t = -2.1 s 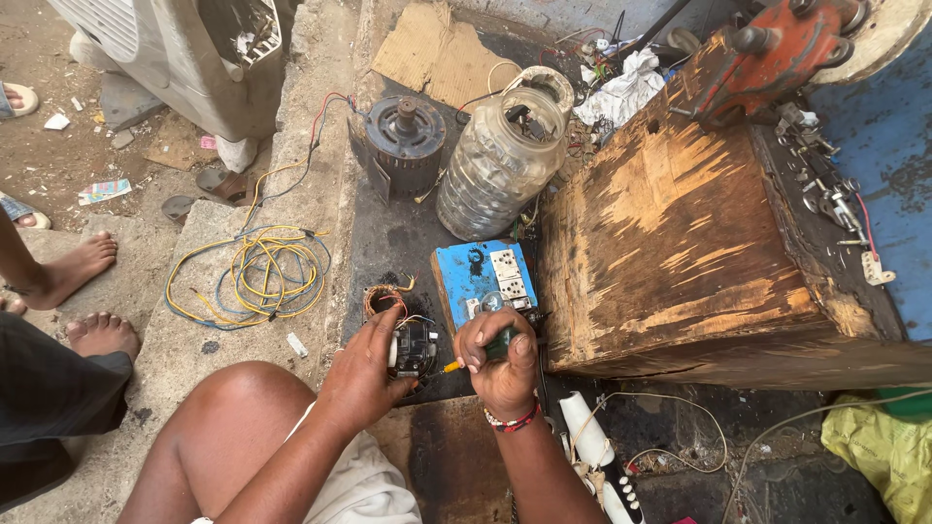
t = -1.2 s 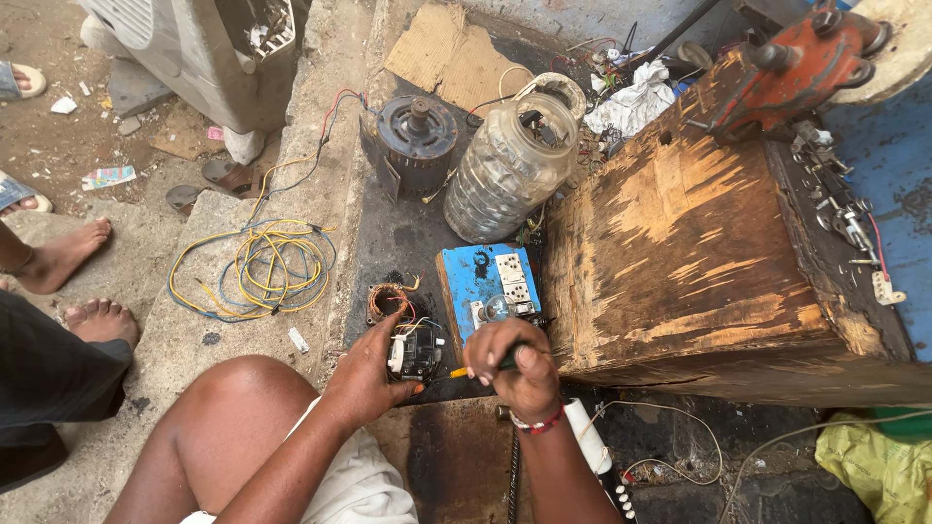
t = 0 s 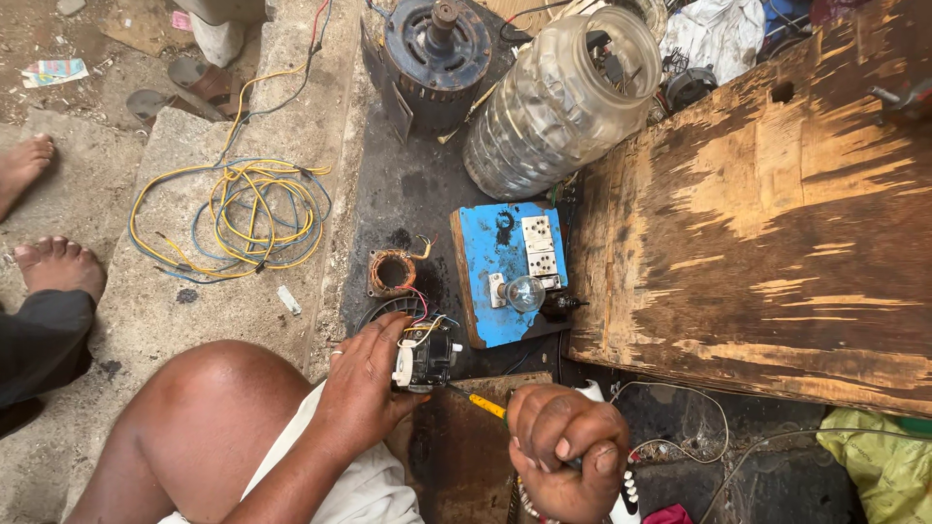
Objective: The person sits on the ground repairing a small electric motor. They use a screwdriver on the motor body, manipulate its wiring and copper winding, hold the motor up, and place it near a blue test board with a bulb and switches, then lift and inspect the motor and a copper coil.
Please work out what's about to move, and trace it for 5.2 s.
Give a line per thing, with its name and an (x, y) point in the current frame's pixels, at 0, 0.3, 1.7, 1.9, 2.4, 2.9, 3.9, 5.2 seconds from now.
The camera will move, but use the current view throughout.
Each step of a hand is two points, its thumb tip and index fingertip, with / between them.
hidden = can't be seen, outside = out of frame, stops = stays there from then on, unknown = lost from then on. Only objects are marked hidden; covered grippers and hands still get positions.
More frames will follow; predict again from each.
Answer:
yellow and green screwdriver: (495, 410) (489, 400) (464, 353) (465, 354) (439, 369) (493, 417) (482, 438) (475, 436)
small black electric motor: (422, 361) (411, 358) (399, 348) (401, 346) (395, 351) (403, 374) stops
left hand: (423, 399)/(404, 315) (414, 397)/(394, 312) (401, 414)/(387, 325) (403, 412)/(388, 325) (399, 413)/(389, 325) (407, 399)/(389, 307) stops
right hand: (612, 455)/(567, 454) (605, 420)/(566, 425) (576, 358)/(548, 373) (563, 371)/(557, 386) (539, 410)/(523, 425) (610, 410)/(581, 409) (574, 432)/(547, 428) (561, 411)/(533, 411)

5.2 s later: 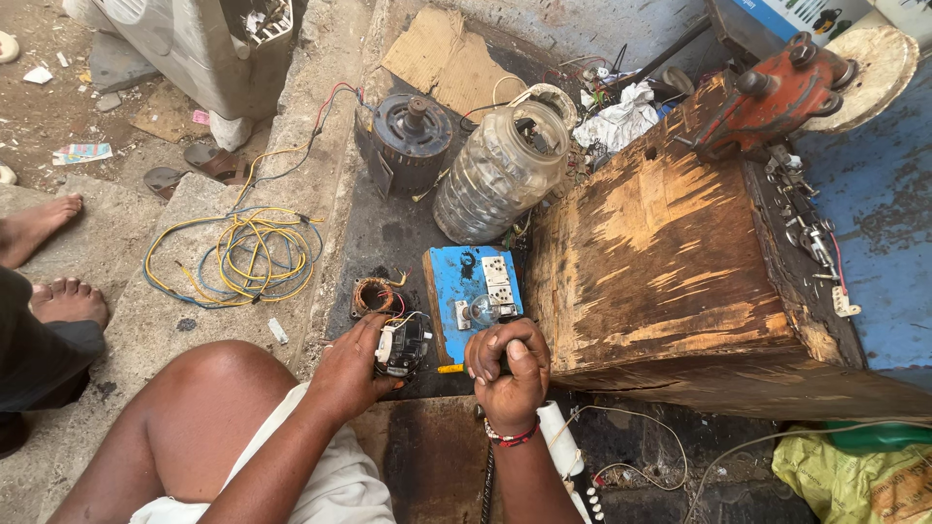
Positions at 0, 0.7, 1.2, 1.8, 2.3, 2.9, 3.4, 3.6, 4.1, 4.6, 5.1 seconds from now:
left hand: (398, 386)/(385, 310) (396, 387)/(380, 301) (436, 380)/(440, 333) (460, 382)/(458, 348) (468, 373)/(457, 357) (406, 363)/(408, 312) (399, 385)/(405, 301) (397, 385)/(406, 305) (398, 389)/(401, 303) stops
right hand: (518, 344)/(499, 348) (499, 340)/(480, 343) (503, 334)/(487, 335) (487, 340)/(462, 336) (494, 338)/(458, 329) (485, 339)/(463, 333) (494, 343)/(481, 334) (501, 346)/(490, 339) (511, 349)/(497, 343) (507, 343)/(492, 341) (517, 334)/(505, 334)

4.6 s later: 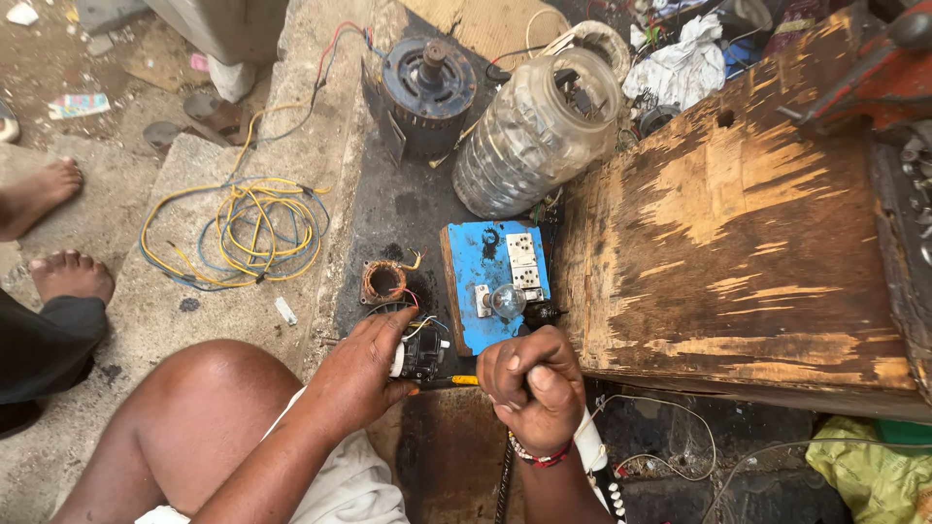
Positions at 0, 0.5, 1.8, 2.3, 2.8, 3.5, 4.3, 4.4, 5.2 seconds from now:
yellow and green screwdriver: (470, 380) (479, 385) (474, 468) (464, 477) (454, 486) (473, 397) (461, 388) (460, 385) (484, 377)
left hand: (412, 394)/(414, 304) (411, 390)/(411, 297) (407, 409)/(409, 317) (402, 416)/(405, 327) (403, 414)/(403, 328) (404, 404)/(406, 313) (407, 395)/(410, 301) (409, 395)/(410, 301) (409, 394)/(403, 309)
right hand: (539, 373)/(522, 369) (552, 360)/(537, 358) (510, 498)/(512, 498) unknown

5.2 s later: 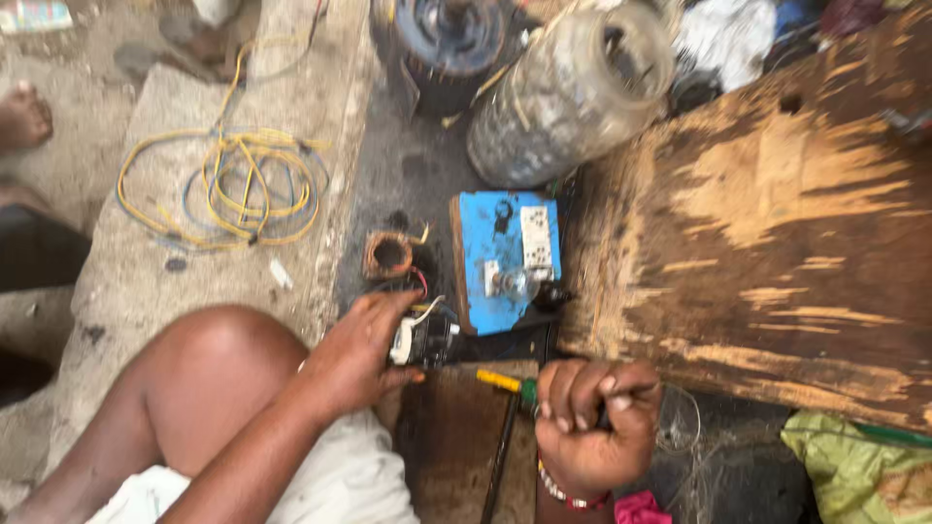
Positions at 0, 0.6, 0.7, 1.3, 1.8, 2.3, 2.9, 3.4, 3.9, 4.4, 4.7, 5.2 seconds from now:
yellow and green screwdriver: (507, 383) (500, 380) (499, 380) (497, 382) (487, 393) (478, 401) (487, 400) (498, 395) (496, 414) (429, 398) (423, 388) (422, 382)
small black electric motor: (422, 339) (420, 336) (420, 335) (419, 335) (420, 336) (420, 337) (419, 334) (418, 328) (397, 326) stops
left hand: (417, 378)/(414, 290) (415, 379)/(419, 284) (415, 378)/(419, 284) (415, 379)/(418, 283) (414, 380)/(418, 284) (413, 379)/(417, 285) (413, 371)/(418, 278) (408, 364)/(404, 258) (316, 338)/(293, 271) (215, 345)/(214, 285) (170, 346)/(175, 289) (190, 342)/(192, 290)
right hand: (621, 401)/(607, 392) (601, 385)/(589, 382) (601, 384)/(588, 383) (593, 388)/(584, 383) (575, 418)/(564, 410) (552, 441)/(543, 435) (567, 408)/(559, 403) (581, 382)/(578, 382) (601, 413)/(597, 408) (526, 379)/(515, 377) (516, 364)/(504, 361) (514, 344)/(504, 339)

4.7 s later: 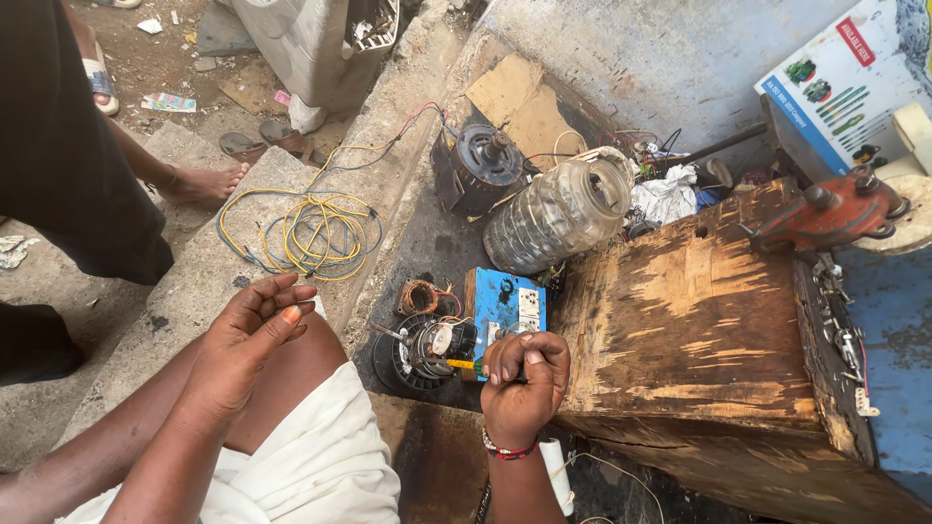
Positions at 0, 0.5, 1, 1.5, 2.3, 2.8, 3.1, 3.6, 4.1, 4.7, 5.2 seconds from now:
yellow and green screwdriver: (467, 364) (464, 363) (449, 369) (464, 368) (508, 391) (529, 400) (539, 386) (528, 354) (521, 352) stops
small black electric motor: (434, 344) (434, 344) (434, 344) (432, 346) (444, 340) (453, 341) (450, 349) (443, 352) (440, 352) (442, 353) (448, 349)
left hand: (291, 310)/(295, 278) (297, 315)/(301, 284) (361, 350)/(369, 310) (403, 363)/(428, 318) (450, 376)/(434, 302) (463, 368)/(446, 301) (446, 373)/(447, 306) (435, 378)/(443, 312) (433, 378)/(440, 310) (435, 378)/(442, 310) (441, 375)/(446, 308)
right hand: (534, 352)/(528, 345) (532, 341)/(528, 333) (513, 349)/(506, 342) (534, 351)/(529, 344) (579, 377)/(572, 369) (584, 386)/(582, 376) (592, 379)/(591, 370) (564, 340)/(562, 334) (554, 334)/(548, 328) (545, 327)/(537, 319) (544, 319)/(534, 314)

